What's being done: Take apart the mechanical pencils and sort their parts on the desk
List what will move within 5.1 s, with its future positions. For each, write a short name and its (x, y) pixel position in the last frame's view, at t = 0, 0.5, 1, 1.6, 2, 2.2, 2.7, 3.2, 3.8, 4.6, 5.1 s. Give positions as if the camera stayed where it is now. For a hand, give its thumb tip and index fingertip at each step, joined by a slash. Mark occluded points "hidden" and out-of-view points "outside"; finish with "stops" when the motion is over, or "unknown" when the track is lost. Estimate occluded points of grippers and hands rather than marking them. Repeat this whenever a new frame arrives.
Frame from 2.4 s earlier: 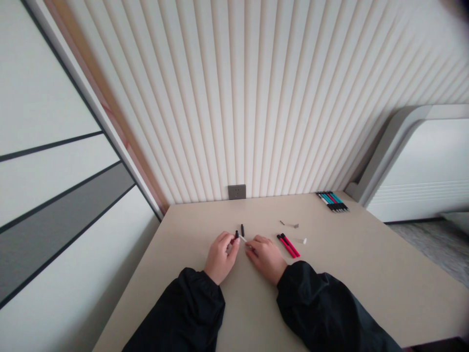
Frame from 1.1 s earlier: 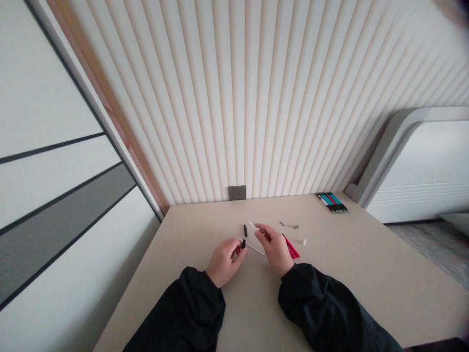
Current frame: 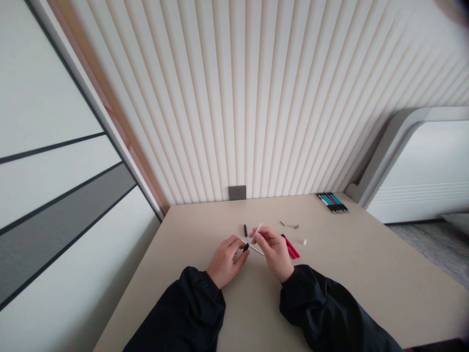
black pencil grip section: (245, 248) (246, 249) (244, 248) (242, 248) (238, 243) (239, 244) (239, 244) (239, 244) (240, 243) (236, 238) (239, 240)
red pencil barrel with clip: (290, 252) (290, 252) (290, 252) (290, 252) hidden hidden hidden (271, 239) (247, 231) (241, 237) (243, 241)
thin white lead tube: (256, 233) (251, 236) (249, 240) (245, 240) (242, 233) (243, 234) (244, 235) (244, 235) (244, 236) (233, 228) (237, 231)
left hand: (247, 251)/(249, 251) (249, 252)/(250, 249) (248, 250)/(248, 249) (248, 251)/(248, 249) (242, 245)/(242, 246) (242, 245)/(243, 246) (243, 246)/(242, 247) (243, 246)/(242, 247) (242, 245)/(246, 241) stops
right hand: (256, 235)/(253, 233) (251, 240)/(249, 241) (251, 240)/(248, 237) (247, 245)/(245, 243) (274, 234)/(274, 233) (274, 237)/(275, 239) (277, 237)/(277, 240) (269, 226)/(264, 224) (258, 235)/(254, 230) (249, 245)/(247, 236) (248, 251)/(244, 244)

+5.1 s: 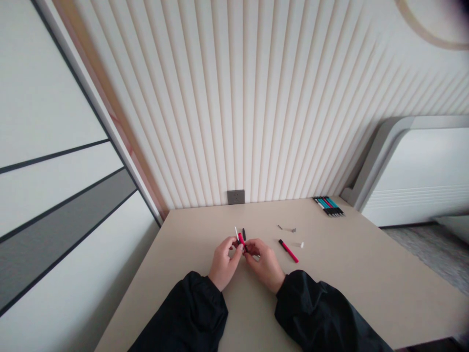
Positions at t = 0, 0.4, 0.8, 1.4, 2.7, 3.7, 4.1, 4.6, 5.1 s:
red pencil barrel with clip: (243, 242) (246, 245) (246, 245) (246, 245) (248, 249) (248, 249) (249, 243) (264, 239) (259, 245)
thin white lead tube: (237, 234) (243, 236) (244, 238) (244, 239) (248, 241) (246, 242) (245, 241) (245, 238) (246, 242)
right hand: (248, 254)/(243, 247) (247, 253)/(244, 250) (295, 240)/(291, 239) (300, 243)/(299, 246) (252, 239)/(247, 245) (251, 245)/(246, 240) (248, 246)/(246, 243) (263, 240)/(256, 236) (258, 245)/(253, 241)

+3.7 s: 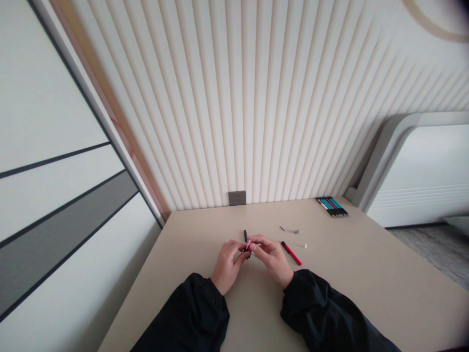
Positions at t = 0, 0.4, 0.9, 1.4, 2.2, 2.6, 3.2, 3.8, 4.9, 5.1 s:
black pencil grip section: (244, 250) (243, 248) (237, 243) (239, 247) (241, 253) (243, 255) (244, 254) (243, 252) stops
red pencil barrel with clip: (249, 252) (251, 246) (265, 242) (261, 248) (257, 254) (256, 255) (256, 254) stops
left hand: (249, 253)/(249, 251) (247, 252)/(248, 250) (238, 247)/(241, 243) (240, 249)/(244, 245) (248, 256)/(245, 254) (249, 258)/(248, 256) (246, 256)/(250, 254) (246, 255)/(245, 253) (245, 252)/(246, 251) (244, 252)/(246, 248)
right hand: (252, 247)/(248, 242) (250, 249)/(247, 246) (265, 243)/(258, 238) (260, 248)/(254, 244) (255, 256)/(251, 255) (255, 257)/(251, 256) (256, 255)/(252, 255) (258, 253)/(252, 256) (256, 254)/(252, 253) (255, 254)/(252, 252)

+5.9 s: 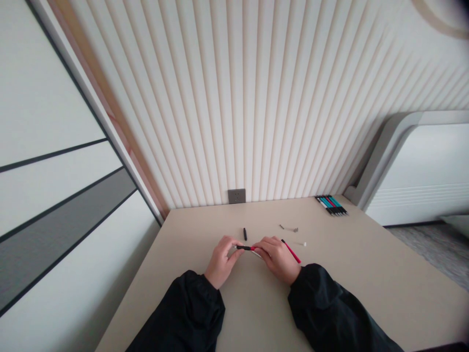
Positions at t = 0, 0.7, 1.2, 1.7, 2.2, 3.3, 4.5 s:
black pencil grip section: (244, 247) (245, 249) (245, 250) (244, 248) (242, 247) (231, 237) (251, 247)
red pencil barrel with clip: (257, 249) (255, 251) (257, 252) (258, 249) (257, 248) (247, 247) (243, 251)
small metal pencil tip: (295, 230) (295, 230) (295, 230) (295, 230) (295, 230) hidden (271, 232)
right hand: (256, 250)/(253, 251) (257, 251)/(255, 255) (256, 252)/(254, 255) (256, 252)/(252, 250) (255, 253)/(251, 248) (267, 235)/(262, 233) (276, 231)/(272, 230)

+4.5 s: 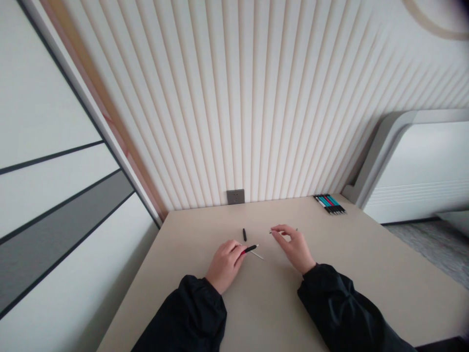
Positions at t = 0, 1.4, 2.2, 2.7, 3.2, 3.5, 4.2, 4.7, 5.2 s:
black pencil grip section: (251, 248) (252, 252) (256, 244) (260, 246) (257, 245) (258, 245) (257, 247) (251, 255) (251, 261)
red pencil barrel with clip: (243, 252) (244, 255) (243, 247) (244, 249) (240, 242) stops
small metal pencil tip: (271, 233) (259, 251) hidden hidden hidden hidden hidden hidden hidden
left hand: (244, 254)/(248, 250) (246, 256)/(251, 253) (239, 249)/(240, 250) (242, 251)/(242, 246) (232, 239)/(230, 234) (232, 237)/(230, 233) (230, 238)/(232, 229) (230, 237)/(226, 231) (240, 243)/(234, 230)
right hand: (275, 232)/(272, 230) (260, 248)/(259, 253) (263, 243)/(262, 245) (267, 239)/(269, 253) (263, 246)/(264, 257) (264, 245)/(265, 258) (263, 248)/(266, 262) (256, 262)/(261, 272) (255, 268)/(262, 279)

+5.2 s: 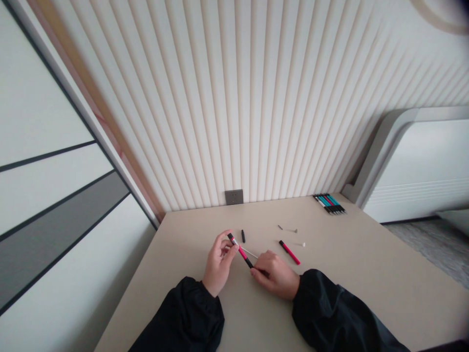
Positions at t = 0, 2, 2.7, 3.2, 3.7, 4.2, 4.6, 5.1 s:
black pencil grip section: (249, 264) hidden (322, 208) (324, 209) hidden hidden hidden hidden
red pencil barrel with clip: (238, 247) (319, 206) (317, 202) stops
left hand: (237, 245)/(231, 232) (245, 261)/(251, 261) stops
right hand: (253, 271)/(260, 282) (331, 219)/(328, 223) (328, 212)/(325, 216) (327, 214)/(330, 218) (323, 205)/(333, 200) (320, 206)/(324, 199) stops

